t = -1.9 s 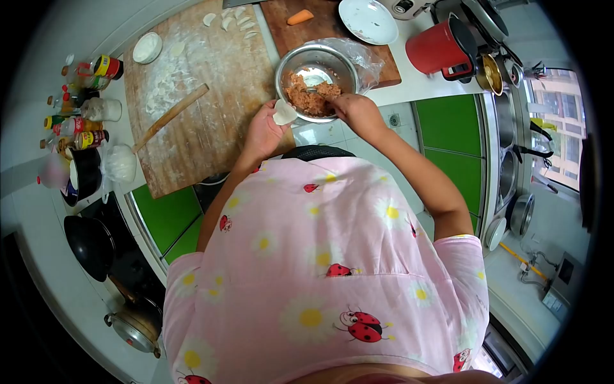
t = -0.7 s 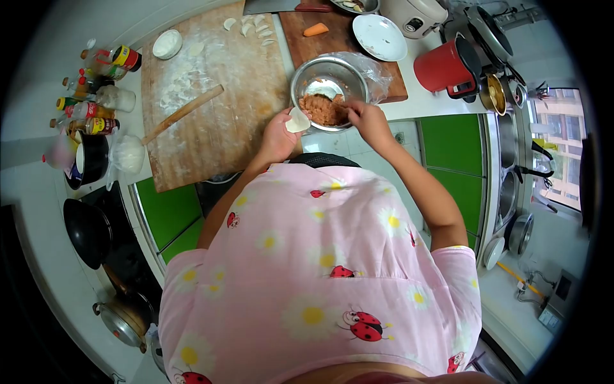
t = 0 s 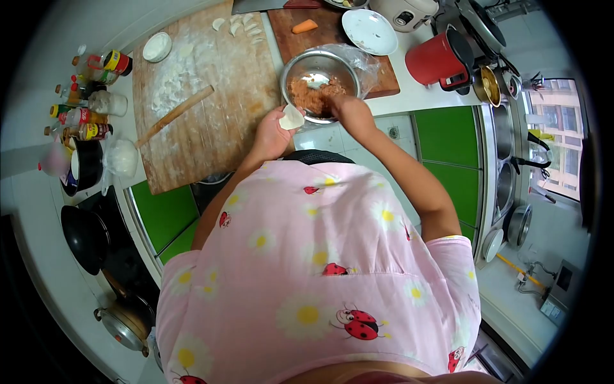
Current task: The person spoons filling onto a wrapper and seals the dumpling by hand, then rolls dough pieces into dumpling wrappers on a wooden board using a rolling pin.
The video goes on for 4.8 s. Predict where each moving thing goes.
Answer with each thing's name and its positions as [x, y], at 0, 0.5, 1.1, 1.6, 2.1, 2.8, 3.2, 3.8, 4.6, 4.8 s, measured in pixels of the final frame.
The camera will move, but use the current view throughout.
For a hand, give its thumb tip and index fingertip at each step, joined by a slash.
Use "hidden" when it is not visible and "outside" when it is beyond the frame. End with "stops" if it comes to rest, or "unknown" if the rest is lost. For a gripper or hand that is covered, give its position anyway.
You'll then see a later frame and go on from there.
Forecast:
metal spoon: [331, 102] [329, 109] [338, 109] [323, 93] [342, 108] [335, 107] [342, 104] [337, 114] [343, 101] [347, 99]
white dumpling wrapper / dumpling: [291, 118] [293, 119] [295, 119] [293, 118] [292, 118] [291, 118] [291, 118] [293, 118] [285, 115] [293, 103]
left hand: [282, 112]/[294, 104] [284, 113]/[296, 106] [285, 113]/[300, 106] [284, 113]/[297, 106] [282, 112]/[296, 106] [282, 111]/[295, 105] [282, 112]/[297, 106] [284, 112]/[298, 105] [278, 106]/[287, 100] [284, 92]/[295, 87]
right hand: [334, 107]/[331, 102] [337, 119]/[338, 116] [343, 114]/[345, 113] [328, 97]/[324, 95] [353, 111]/[350, 107] [347, 113]/[340, 109] [354, 110]/[353, 108] [344, 120]/[343, 118] [359, 101]/[351, 104] [364, 101]/[354, 102]

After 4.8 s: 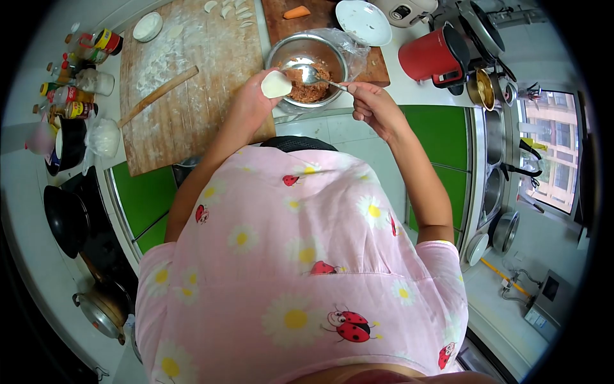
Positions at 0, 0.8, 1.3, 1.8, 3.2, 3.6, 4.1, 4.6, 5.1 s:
metal spoon: [331, 84] [319, 88] [317, 80] [334, 94] hidden hidden hidden hidden [332, 95]
white dumpling wrapper / dumpling: [275, 85] [285, 76] [284, 74] [279, 74] [296, 62] [297, 59] [291, 56] [286, 54] [294, 49]
left hand: [266, 73]/[279, 70] [265, 58]/[292, 56] [266, 60]/[288, 55] [258, 61]/[278, 55] [296, 70]/[290, 33] [299, 70]/[288, 28] [293, 68]/[284, 24] [287, 66]/[280, 22] [293, 63]/[286, 38]
right hand: [349, 86]/[339, 87] [342, 108]/[333, 91] [337, 99]/[329, 85] [344, 108]/[341, 97] [304, 69]/[314, 54] [303, 71]/[309, 55] [300, 66]/[306, 53] [295, 60]/[298, 50] [307, 52]/[311, 47]

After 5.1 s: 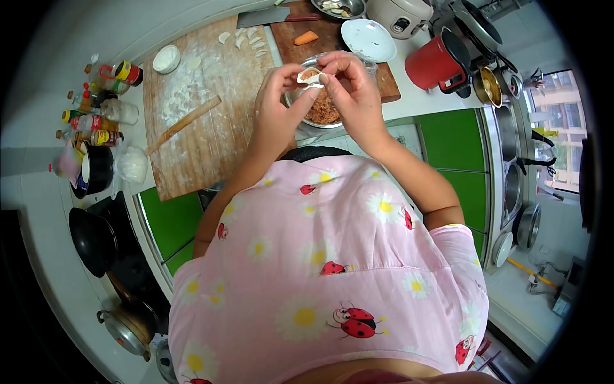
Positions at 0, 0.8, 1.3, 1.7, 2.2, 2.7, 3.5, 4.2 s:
white dumpling wrapper / dumpling: [310, 77] [315, 81] [305, 96] [309, 106] [316, 109] [307, 81] [312, 84] [315, 85]
left hand: [311, 89]/[302, 67] [314, 89]/[306, 90] [326, 100]/[312, 82] [331, 115]/[315, 95] [328, 116]/[313, 107] [288, 85]/[293, 82] [299, 85]/[303, 83] [306, 85]/[304, 88]
right hand: [322, 78]/[324, 73] [325, 83]/[331, 76] [318, 97]/[322, 88] [324, 108]/[323, 101] [325, 111]/[327, 99] [321, 94]/[313, 76] [313, 92]/[315, 80] [317, 97]/[331, 90]

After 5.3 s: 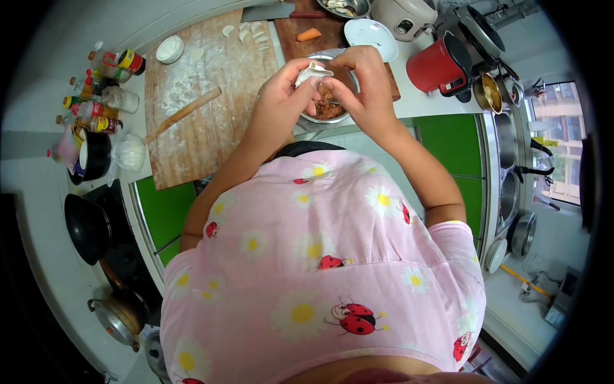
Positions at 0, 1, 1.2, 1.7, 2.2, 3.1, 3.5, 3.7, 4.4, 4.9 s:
white dumpling wrapper / dumpling: [314, 73] [307, 80] [312, 75] [308, 78] [313, 89] [310, 95] [289, 89] [275, 82] [250, 105] [236, 81]
left hand: [316, 80]/[320, 67] [316, 84]/[325, 70] [321, 76]/[332, 65] [319, 77]/[326, 65] [317, 83]/[329, 76] [307, 84]/[317, 88] [282, 80]/[296, 86] [269, 77]/[284, 80] [244, 91]/[260, 105] [232, 74]/[243, 84]
right hand: [328, 75]/[334, 64] [318, 80]/[313, 67] [322, 74]/[319, 62] [314, 72]/[309, 64] [313, 77]/[311, 71] [313, 81]/[320, 86] [298, 78]/[301, 85] [276, 88]/[275, 70] [252, 85]/[234, 92] [277, 73]/[275, 67]

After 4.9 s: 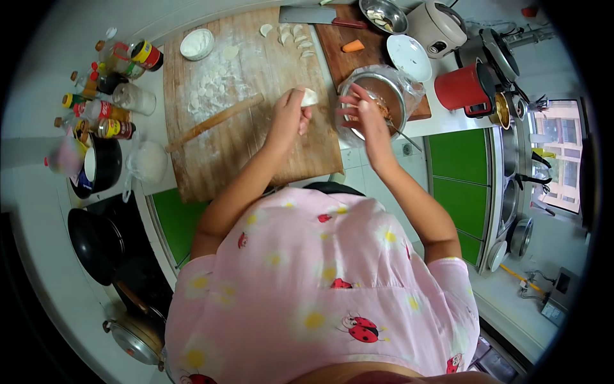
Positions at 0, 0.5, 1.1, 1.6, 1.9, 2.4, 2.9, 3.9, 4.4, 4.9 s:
white dumpling wrapper / dumpling: [308, 97] [275, 16] [276, 16] [272, 16] [272, 16] hidden hidden hidden hidden hidden
wooden rolling pin: [215, 120] [215, 120] [215, 120] [215, 120] [214, 120] [234, 141] [238, 126] [230, 123] [230, 124] [228, 130]
small white dough piece: hidden hidden hidden hidden [189, 99] [209, 118] [226, 117] [231, 114] [232, 114] [226, 117]
left hand: [301, 88]/[311, 100] [274, 18]/[272, 16] [275, 17]/[269, 12] [189, 84]/[187, 81] [189, 102]/[185, 99] [211, 116]/[207, 116] [224, 108]/[222, 110] [221, 104]/[221, 107] [220, 109]/[219, 110] [214, 106]/[214, 109]
right hand: [363, 100]/[350, 87] [415, 134]/[410, 123] [416, 130]/[413, 122] [379, 128]/[370, 117] [254, 117]/[246, 110] [258, 129]/[247, 123] [238, 97]/[236, 83] [231, 96]/[232, 80] [230, 100]/[230, 82] [229, 115]/[228, 97]

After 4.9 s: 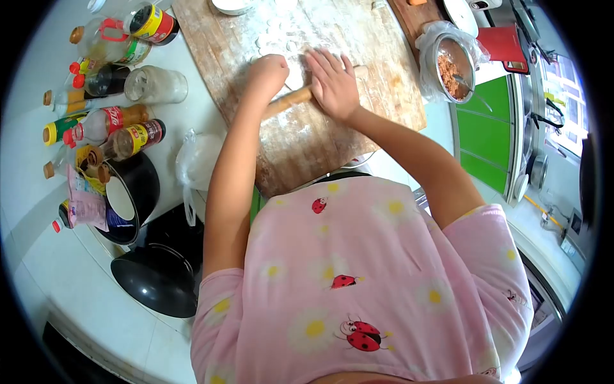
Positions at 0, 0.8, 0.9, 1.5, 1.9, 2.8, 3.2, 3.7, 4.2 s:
wooden rolling pin: [302, 95] [298, 103] [294, 90] [298, 105] [293, 100] [293, 111] [298, 116] [304, 116] [303, 88]
small white dough piece: [294, 80] [295, 84] [292, 77] [291, 87] [286, 87] [276, 97] [275, 96] [370, 31] [370, 31]
small white dough piece: hidden hidden hidden hidden hidden hidden hidden [248, 50] [292, 79]
left hand: [285, 68]/[283, 72] [287, 82]/[282, 84] [291, 80]/[287, 83] [284, 85]/[281, 88] [280, 86]/[277, 89] [267, 92]/[265, 92] [271, 90]/[272, 90] [244, 47]/[241, 49] [293, 75]/[290, 75]
right hand: [316, 78]/[308, 56] [312, 87]/[304, 65] [296, 64]/[291, 41] [308, 95]/[303, 72] [299, 87]/[292, 64] [304, 111]/[297, 87] [309, 123]/[305, 93] [330, 112]/[320, 99] [296, 44]/[297, 27]

